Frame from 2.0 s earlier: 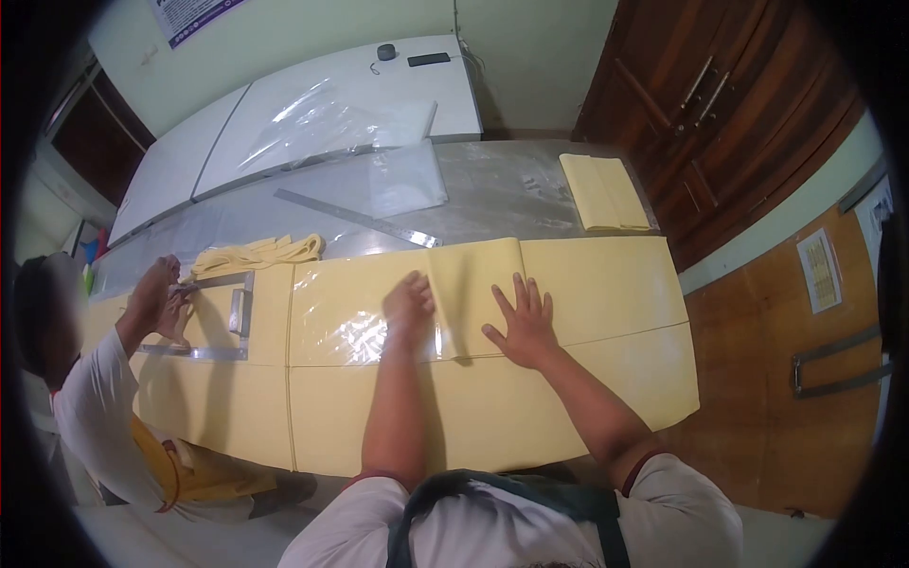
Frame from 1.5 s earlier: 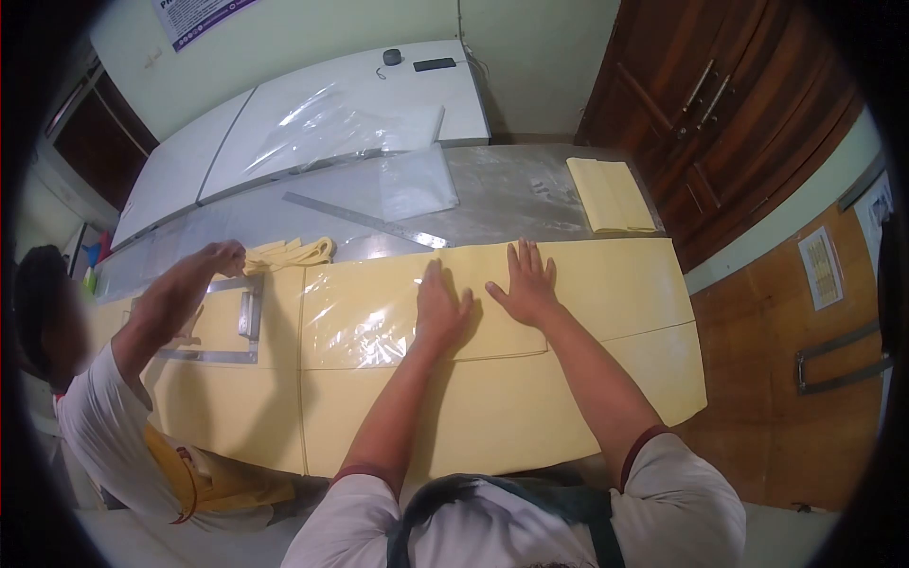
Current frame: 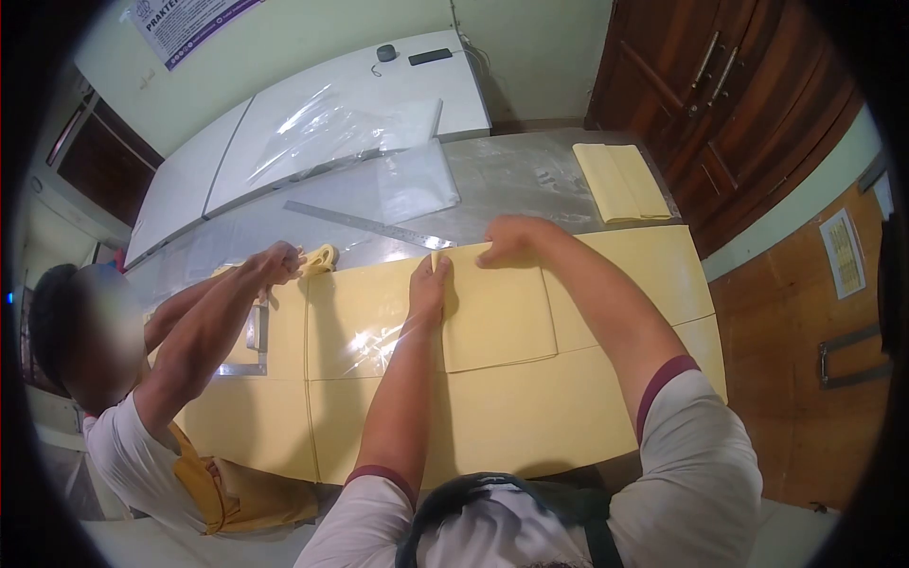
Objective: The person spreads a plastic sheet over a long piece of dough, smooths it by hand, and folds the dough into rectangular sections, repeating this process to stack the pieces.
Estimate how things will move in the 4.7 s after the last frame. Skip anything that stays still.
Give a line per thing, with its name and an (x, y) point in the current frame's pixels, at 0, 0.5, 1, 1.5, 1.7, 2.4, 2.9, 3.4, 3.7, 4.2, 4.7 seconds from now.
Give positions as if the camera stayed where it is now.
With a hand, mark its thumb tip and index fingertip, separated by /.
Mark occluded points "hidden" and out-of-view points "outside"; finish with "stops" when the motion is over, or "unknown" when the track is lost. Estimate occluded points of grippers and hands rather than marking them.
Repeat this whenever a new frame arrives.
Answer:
yellow dough sheet: (490, 308) (491, 306) (483, 306) (479, 307) (479, 305) (414, 301) (389, 319) (380, 318) (380, 317) (383, 315) (374, 321)
left hand: (446, 254)/(451, 251) (445, 256)/(450, 253) (458, 302)/(434, 265) (487, 328)/(445, 288) (488, 325)/(444, 286) (405, 258)/(427, 257) (335, 287)/(347, 282) (335, 281)/(331, 271) (328, 280)/(326, 273) (321, 273)/(313, 276) (338, 306)/(333, 311)
right hand: (481, 259)/(496, 248) (507, 253)/(516, 238) (497, 305)/(520, 253) (502, 310)/(533, 260) (505, 306)/(540, 256) (389, 269)/(411, 254) unknown

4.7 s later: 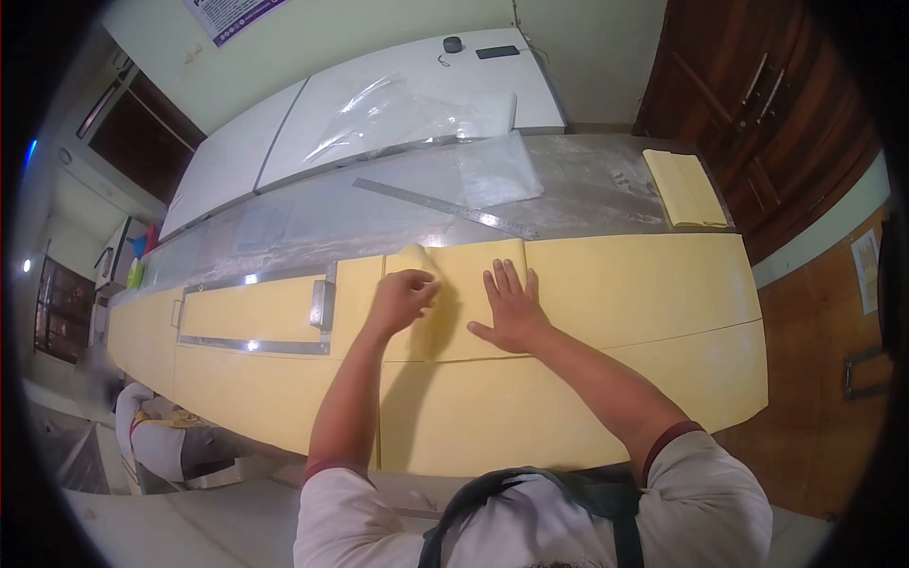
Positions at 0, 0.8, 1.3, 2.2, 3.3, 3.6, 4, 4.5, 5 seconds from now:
yellow dough sheet: (469, 301) (476, 301) (518, 290) (611, 189) stops
clear plastic sheet: hidden hidden hidden hidden (474, 201) (657, 360) (753, 385) (616, 403) (569, 413)
clear plastic sheet: hidden hidden hidden hidden (474, 201) (657, 360) (753, 385) (616, 403) (569, 413)
left hand: (432, 283)/(423, 289) (410, 283)/(419, 264) (490, 269)/(488, 271) (444, 185)/(434, 172) (586, 235)/(596, 217) (641, 384)/(646, 330) (585, 433)/(576, 424) (413, 409)/(410, 411) (405, 444)/(404, 455)
right hand: (474, 320)/(492, 268) (513, 280)/(527, 254) (547, 261)/(556, 262) (667, 220)/(673, 199) (653, 302)/(656, 247) (685, 389)/(681, 379) (876, 324)/(867, 327) (746, 358)/(746, 349) (687, 387)/(708, 353)

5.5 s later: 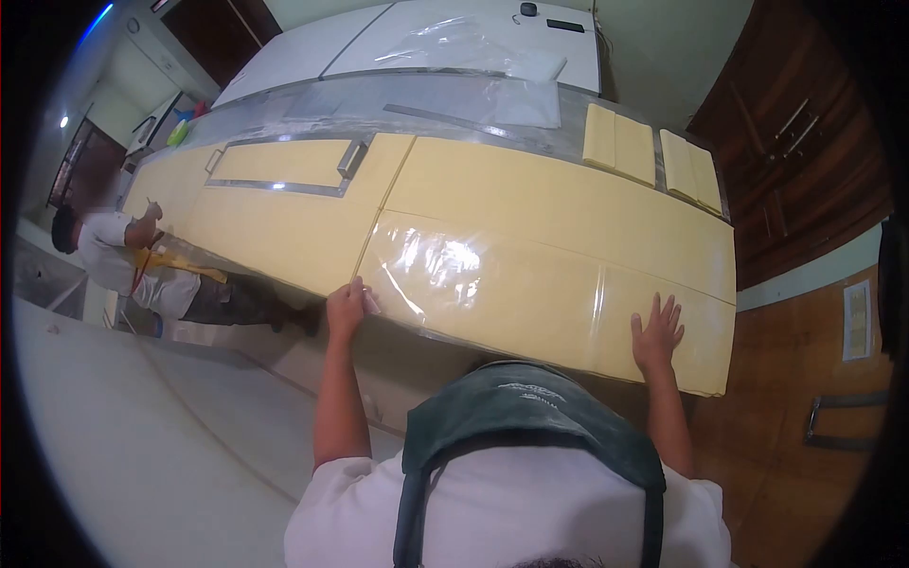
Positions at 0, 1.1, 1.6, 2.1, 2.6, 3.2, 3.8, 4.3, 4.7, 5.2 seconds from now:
clear plastic sheet: (504, 298) (504, 293) (506, 293) (509, 293) (506, 294) (502, 293) (507, 294) (532, 292) (550, 293) (550, 295)
clear plastic sheet: (504, 298) (505, 290) (508, 291) (510, 291) (507, 293) (503, 292) (508, 293) (523, 281) (546, 287) (545, 281)
left hand: (362, 277)/(368, 287) (335, 291)/(325, 290) (363, 351)/(347, 341) (389, 278)/(379, 267) (360, 277)/(367, 278) (367, 269)/(366, 280) (372, 269)/(374, 274) (443, 263)/(441, 266) (460, 270)/(446, 275) (473, 265)/(466, 267)

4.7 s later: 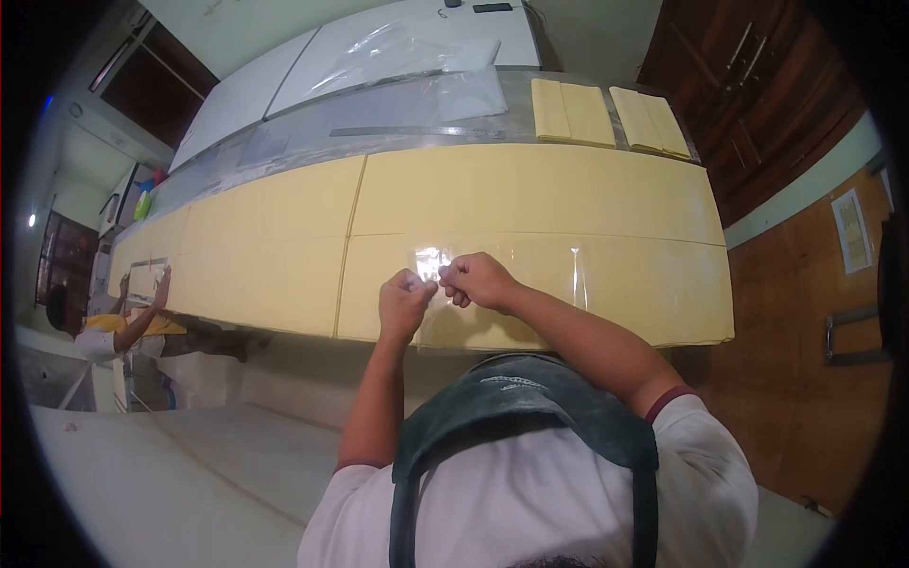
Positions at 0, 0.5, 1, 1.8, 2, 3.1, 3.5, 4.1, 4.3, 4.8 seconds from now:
clear plastic sheet: (533, 280) (533, 282) (462, 302) (523, 293) (531, 290) (547, 287) stops
clear plastic sheet: (525, 277) (522, 271) (488, 264) (600, 294) (626, 281) (780, 316) (749, 273) (677, 156) (644, 167) (542, 183)
left hand: (436, 280)/(423, 289) (446, 272)/(440, 276) (385, 259)/(384, 268) (398, 281)/(379, 259) (409, 287)/(377, 259) (411, 286)/(380, 259) (731, 226)/(744, 197) (551, 11)/(552, 3) (397, 48)/(395, 41) (364, 171)/(358, 185)
right hand: (440, 265)/(448, 285) (448, 263)/(448, 282) (509, 243)/(510, 252) (667, 278)/(676, 280) (669, 279)/(676, 281) (859, 280)/(860, 285) (752, 247)/(799, 211) (782, 312)/(785, 310) (793, 281)/(790, 285) (701, 178)/(703, 180)

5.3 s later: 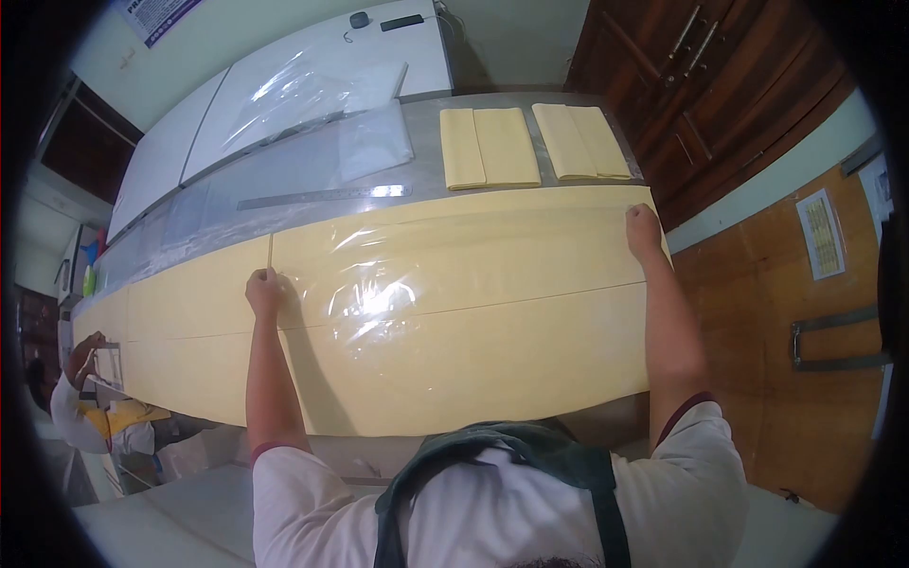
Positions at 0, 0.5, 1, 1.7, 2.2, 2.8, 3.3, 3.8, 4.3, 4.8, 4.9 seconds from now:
clear plastic sheet: (447, 258) (463, 259) (465, 256) (451, 257) (442, 256) (465, 252) (457, 252) (439, 256) (449, 252) (452, 250) (473, 239)
left hand: (270, 264)/(269, 272) (322, 267)/(309, 245) (329, 273)/(318, 246) unknown
right hand: (625, 203)/(627, 210) (611, 218)/(626, 199) (616, 203)/(618, 202) (523, 254)/(539, 216) (453, 267)/(451, 245) (565, 221)/(588, 192) (567, 235)/(590, 202) (566, 241)/(586, 207) (569, 237)/(587, 203) (573, 235)/(594, 202) (598, 231)/(624, 200)

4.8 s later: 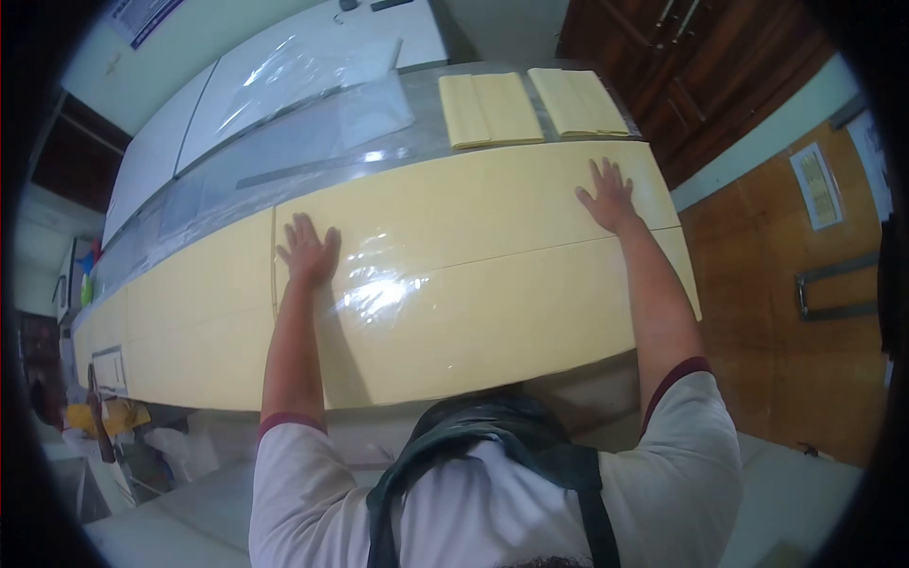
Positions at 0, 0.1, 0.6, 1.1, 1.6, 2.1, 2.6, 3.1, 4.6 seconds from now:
clear plastic sheet: (469, 327) (469, 327) (469, 327) (469, 327) (487, 301) (425, 303) (400, 305) (398, 312) (346, 322)
clear plastic sheet: (457, 213) (475, 199) stops
yellow dough sheet: (480, 324) (480, 324) (480, 324) (520, 303) (511, 296) (529, 289) (521, 288) (524, 287) (455, 302)
left hand: (334, 228)/(301, 212) (314, 220)/(282, 206) (480, 295)/(460, 259) (581, 320)/(568, 278) (554, 281)/(582, 283) (555, 295)/(554, 294) (543, 295)/(522, 264) (570, 312)/(548, 265) (408, 297)/(418, 285)
right hand: (580, 186)/(597, 155) (604, 180)/(626, 150) (674, 276)/(703, 263) (686, 264)/(689, 264) (682, 286)/(684, 280) (599, 322)/(621, 274) (588, 323)/(607, 267) (594, 342)/(610, 287) (492, 376)/(497, 322)

